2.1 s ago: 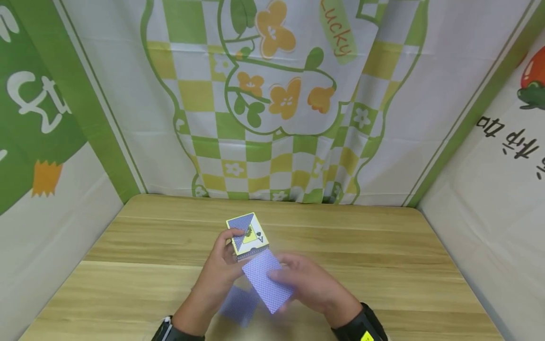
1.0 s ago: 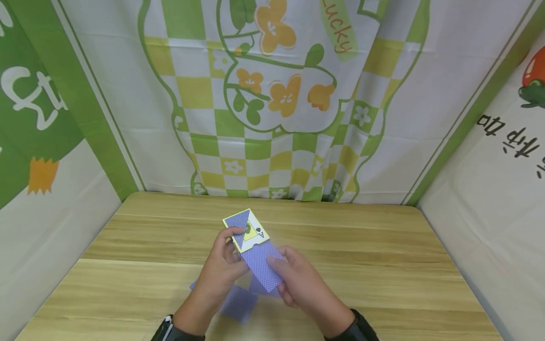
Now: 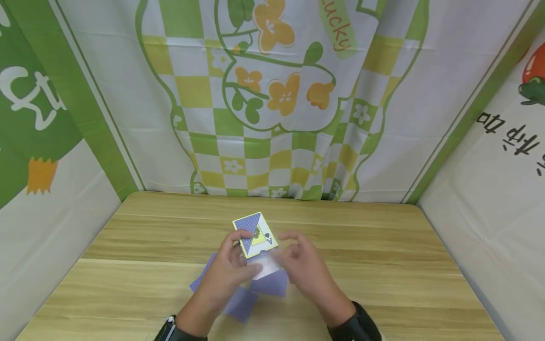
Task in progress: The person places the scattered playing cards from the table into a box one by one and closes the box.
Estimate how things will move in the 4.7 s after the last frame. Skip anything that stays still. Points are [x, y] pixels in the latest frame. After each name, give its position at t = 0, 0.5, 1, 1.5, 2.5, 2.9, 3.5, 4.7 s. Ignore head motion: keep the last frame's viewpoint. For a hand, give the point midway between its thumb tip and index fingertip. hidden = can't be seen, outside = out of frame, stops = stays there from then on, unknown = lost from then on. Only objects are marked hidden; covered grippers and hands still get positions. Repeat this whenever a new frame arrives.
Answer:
blue-backed playing card: [269, 283] [269, 283] [269, 283] [269, 283] [259, 290] [261, 292] [262, 301] [261, 287]
blue-backed playing card: [240, 304] [240, 304] [240, 304] [240, 304] [232, 316] [226, 319] stops
left hand: [249, 247] [246, 246] [239, 241] stops
right hand: [267, 243] [270, 245] [276, 268] [274, 279] [257, 290] [256, 290] [262, 298] [255, 280]

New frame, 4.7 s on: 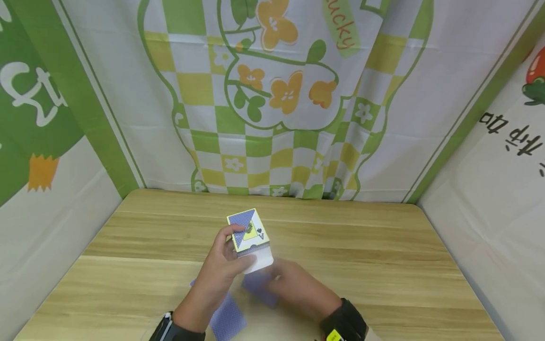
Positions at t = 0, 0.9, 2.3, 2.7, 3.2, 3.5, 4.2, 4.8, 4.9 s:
blue-backed playing card: [262, 286] [287, 260] [267, 275] [267, 271] [266, 267] [267, 264] [264, 256] hidden hidden
right hand: [256, 279] [277, 249] [262, 272] [262, 266] [263, 258] [267, 255] [269, 249] [275, 243] [276, 242]

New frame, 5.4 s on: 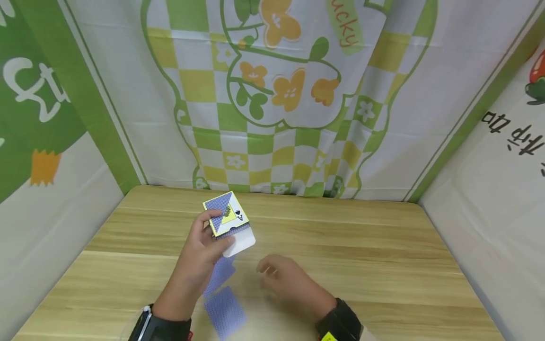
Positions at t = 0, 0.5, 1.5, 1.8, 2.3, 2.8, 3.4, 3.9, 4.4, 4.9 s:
playing card box with ace of spades print: [227, 215] [227, 216] [233, 218] stops
blue-backed playing card: [213, 282] [213, 282] [251, 274] [276, 276] [281, 281] [281, 280] [286, 276] [282, 279] [269, 281] [278, 258]
blue-backed playing card: [221, 269] [221, 271] hidden hidden hidden hidden hidden hidden hidden [289, 277]
blue-backed playing card: [225, 314] [225, 314] [259, 309] [276, 310] [282, 316] [281, 316] [273, 307] stops
left hand: [220, 225] [220, 225] [226, 228] [227, 229] stops
right hand: [252, 272] [212, 266] [244, 274] [263, 271] [267, 274] [267, 275] [267, 259] [269, 264] [255, 271] [267, 253]

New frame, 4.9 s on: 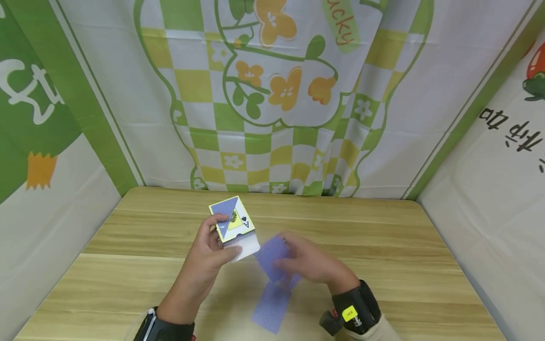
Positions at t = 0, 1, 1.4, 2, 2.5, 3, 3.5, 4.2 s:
playing card box with ace of spades print: [232, 220] [238, 222] [239, 222] [239, 222] [251, 229] stops
blue-backed playing card: [276, 258] [256, 262] [257, 258] [253, 250] [257, 248] hidden hidden hidden
left hand: [227, 232] [232, 233] [233, 234] [234, 234] [244, 241] stops
right hand: [266, 254] [252, 259] [252, 250] [256, 241] [263, 238] [260, 235] stops

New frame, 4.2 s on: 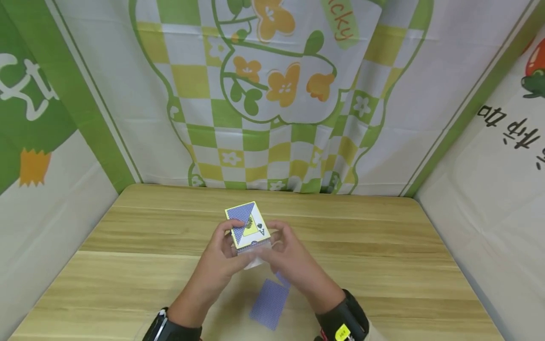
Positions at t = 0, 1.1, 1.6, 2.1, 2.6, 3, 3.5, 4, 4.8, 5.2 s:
playing card box with ace of spades print: [248, 225] [247, 225] [244, 224] [235, 218] stops
blue-backed playing card: [283, 277] [283, 277] [283, 277] [283, 277] [285, 268] [287, 269] [290, 271] [290, 272] [292, 279] [294, 280]
left hand: [242, 237] [241, 237] [238, 235] [229, 231] stops
right hand: [255, 234] [260, 233] [284, 234] [293, 259] [279, 264] [279, 264] [284, 267] [284, 267] [286, 273] [287, 275]

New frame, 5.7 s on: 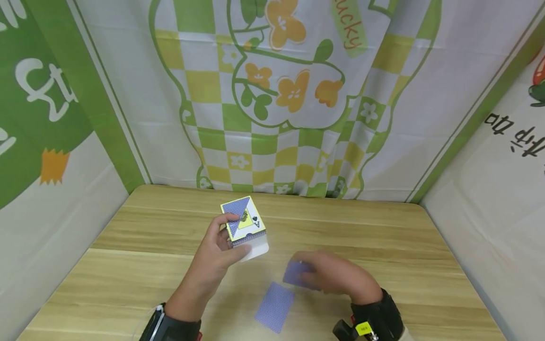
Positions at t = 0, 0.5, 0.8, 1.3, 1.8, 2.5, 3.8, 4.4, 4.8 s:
playing card box with ace of spades print: [244, 220] [246, 221] [246, 220] [245, 220] [250, 222] [255, 224] [258, 227] [246, 220] [245, 220]
blue-backed playing card: [301, 275] [273, 275] [267, 268] [270, 264] [269, 258] [270, 253] hidden hidden hidden
left hand: [237, 231] [239, 232] [241, 232] [240, 231] [244, 233] [249, 237] [251, 239] [240, 232] [239, 232]
right hand: [286, 271] [264, 273] [256, 262] [260, 255] [261, 248] [267, 242] [282, 234] [279, 251] [276, 279]

